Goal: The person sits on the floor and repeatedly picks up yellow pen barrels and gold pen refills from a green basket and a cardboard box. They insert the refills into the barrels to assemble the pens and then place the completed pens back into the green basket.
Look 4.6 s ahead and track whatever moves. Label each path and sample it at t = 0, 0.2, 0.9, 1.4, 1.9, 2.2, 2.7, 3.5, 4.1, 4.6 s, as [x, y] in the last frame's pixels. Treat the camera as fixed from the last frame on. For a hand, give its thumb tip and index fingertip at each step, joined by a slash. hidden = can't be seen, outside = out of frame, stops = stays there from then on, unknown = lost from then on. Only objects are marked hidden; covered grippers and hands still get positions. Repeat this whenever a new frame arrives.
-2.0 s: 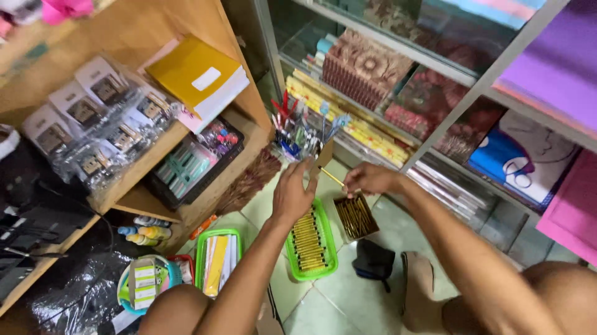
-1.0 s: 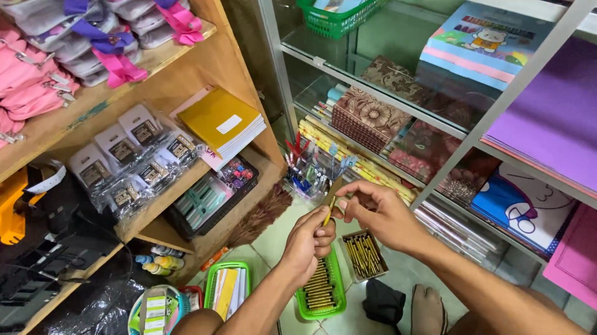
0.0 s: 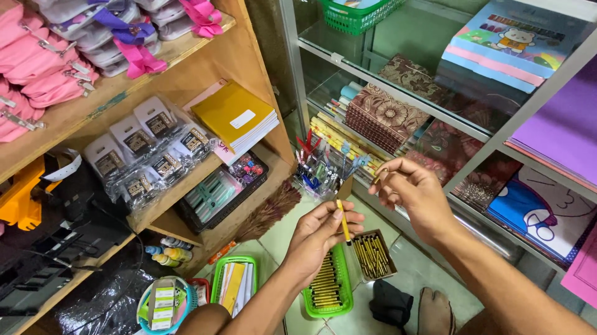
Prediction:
yellow pen with black end: [344, 222] [346, 223] [341, 225] [343, 223] [342, 219] [329, 211] [337, 207] [344, 209] stops
gold pen cap: [377, 180] [378, 184] hidden hidden hidden [372, 186] [368, 190] [358, 197] [355, 202] [352, 204]
left hand: [339, 212]/[352, 209] [339, 212]/[351, 205] [342, 216]/[339, 210] [340, 213]/[345, 208] [334, 210]/[349, 204] [326, 204]/[343, 209] [339, 211]/[342, 202] [344, 213]/[348, 203] [344, 211]/[351, 207] [340, 210]/[348, 210]
right hand: [386, 173]/[379, 175] [384, 176]/[378, 180] [362, 227]/[343, 207] [366, 225]/[344, 202] [370, 218]/[352, 199] [381, 181]/[378, 181] [379, 181]/[373, 186] [371, 192]/[363, 187] [365, 201]/[357, 193] [362, 203]/[357, 198]

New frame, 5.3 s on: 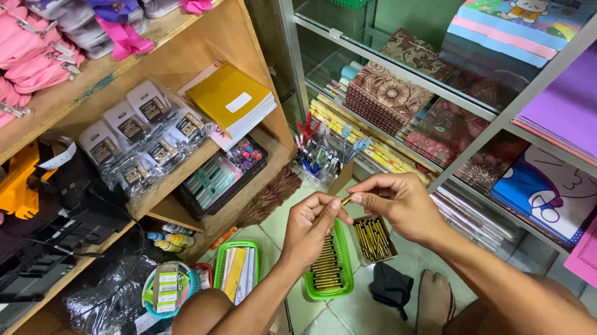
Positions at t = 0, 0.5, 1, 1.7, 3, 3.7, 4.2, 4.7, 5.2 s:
yellow pen with black end: [342, 203] [342, 196] [342, 195] [338, 191] [318, 220] stops
gold pen cap: [349, 199] [350, 191] [348, 190] [346, 187] hidden hidden hidden hidden hidden
left hand: [338, 203]/[344, 208] [334, 196]/[347, 193] [335, 197]/[345, 195] [334, 193]/[339, 191] [303, 246]/[293, 235] [308, 244]/[302, 237] [309, 248]/[299, 237] [310, 246]/[297, 234] [306, 239]/[299, 228]
right hand: [356, 198]/[349, 193] [360, 190]/[351, 185] [360, 192]/[351, 185] [354, 191]/[347, 186] [331, 225]/[330, 222] [330, 222]/[331, 218] [325, 235]/[319, 222] [323, 235]/[316, 220] [373, 236]/[372, 221]

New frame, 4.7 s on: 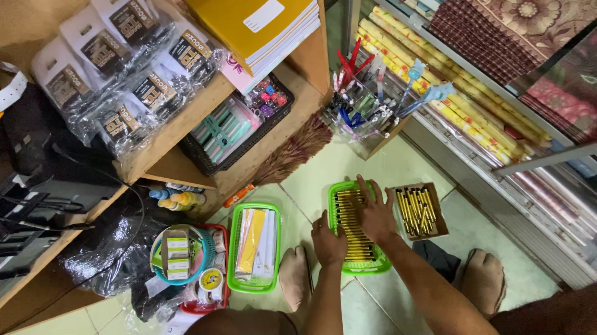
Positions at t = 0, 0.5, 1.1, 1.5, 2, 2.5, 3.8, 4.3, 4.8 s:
yellow pen with black end: hidden hidden [472, 133] [429, 170] hidden hidden [410, 181] [417, 190] [416, 190]
gold pen cap: hidden hidden hidden hidden hidden [561, 156] [480, 183] [456, 195] [456, 198]
left hand: [340, 228]/[325, 211] [338, 223]/[331, 208] [373, 179]/[369, 171] [437, 192]/[448, 175] [453, 242]/[440, 226] [427, 197]/[428, 185] [390, 177]/[384, 142] [403, 182]/[391, 168] [398, 179]/[387, 169]
right hand: [358, 215]/[349, 196] [418, 219]/[419, 201] [473, 138]/[478, 137] [432, 218]/[427, 218] [450, 198]/[463, 211] [547, 158]/[549, 153] [499, 178]/[471, 195] [477, 197]/[458, 192] [473, 200]/[458, 196]

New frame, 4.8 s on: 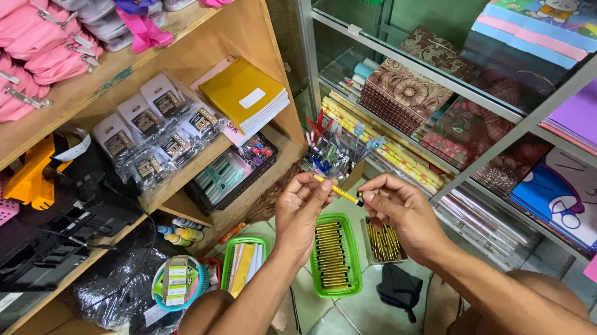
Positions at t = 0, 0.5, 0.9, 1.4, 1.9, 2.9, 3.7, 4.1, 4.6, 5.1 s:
yellow pen with black end: [339, 191] [345, 188] [343, 189] [343, 187] [348, 195] [350, 202] [353, 185] [349, 184] [341, 184] [345, 208]
gold pen cap: [361, 195] [366, 188] [361, 192] [384, 176] [380, 181] [367, 199] [373, 181] [368, 182] hidden hidden
left hand: [327, 184]/[323, 180] [331, 187]/[331, 176] [347, 198]/[349, 184] [342, 195]/[343, 176] [351, 202]/[356, 183] [349, 209]/[355, 192] [339, 191]/[343, 187] [336, 190]/[339, 182] [342, 191]/[347, 184] [340, 215]/[341, 207]
right hand: [368, 194]/[363, 194] [373, 188]/[366, 190] [370, 191]/[364, 198] [380, 184]/[378, 176] [378, 189]/[374, 179] [367, 203]/[359, 197] [385, 180]/[378, 174] [379, 183]/[371, 177] [360, 193]/[362, 182] [362, 210]/[362, 207]

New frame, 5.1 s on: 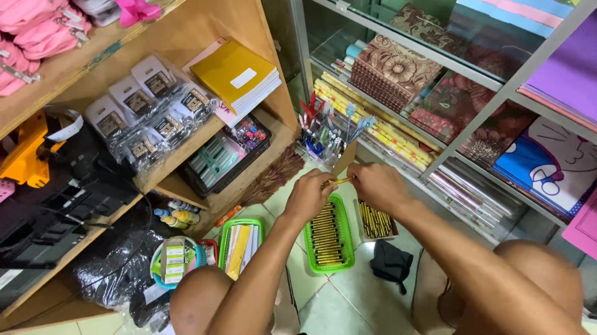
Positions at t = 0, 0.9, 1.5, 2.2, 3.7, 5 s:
yellow pen with black end: [340, 181] [321, 203] [320, 203] [320, 203] [320, 203] hidden
yellow pen with black end: hidden hidden hidden hidden [398, 129] [329, 181]
left hand: [334, 187]/[335, 179] [303, 217]/[293, 206] [301, 216]/[290, 206] [322, 228]/[322, 219] [316, 138]/[316, 136] [328, 184]/[331, 177]
right hand: [356, 181]/[355, 179] [333, 210]/[332, 207] [334, 207]/[334, 202] [372, 224]/[373, 225] [398, 131]/[399, 138] [354, 187]/[349, 188]

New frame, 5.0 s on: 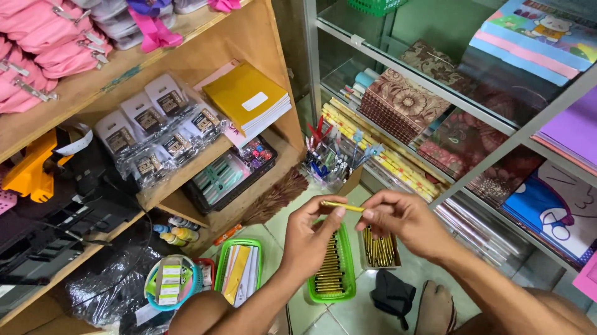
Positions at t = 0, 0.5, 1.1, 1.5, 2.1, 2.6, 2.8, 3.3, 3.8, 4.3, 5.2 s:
yellow pen with black end: [343, 207] [346, 202] [361, 217] [350, 214] [346, 205] [347, 211] [345, 214] [347, 215] [343, 197] [341, 210] [348, 215]
gold pen cap: hidden hidden [369, 214] [369, 209] [386, 191] [381, 195] [380, 197] [378, 197] [378, 196] [376, 201] [375, 208]
left hand: [343, 211]/[345, 203] [342, 206]/[356, 208] [360, 224]/[360, 213] [362, 230]/[358, 203] [336, 200]/[337, 196] [339, 203]/[336, 204] [343, 206]/[337, 204] [340, 204]/[344, 202] [342, 204]/[346, 196] [354, 214]/[354, 203] [360, 219]/[360, 209]
right hand: [368, 214]/[362, 215] [360, 223]/[355, 219] [373, 219]/[366, 214] [380, 213]/[372, 207] [396, 191]/[391, 196] [390, 195]/[388, 203] [389, 197]/[387, 205] [388, 198]/[386, 204] [388, 198]/[384, 201] [385, 205]/[380, 197] [379, 214]/[372, 205]

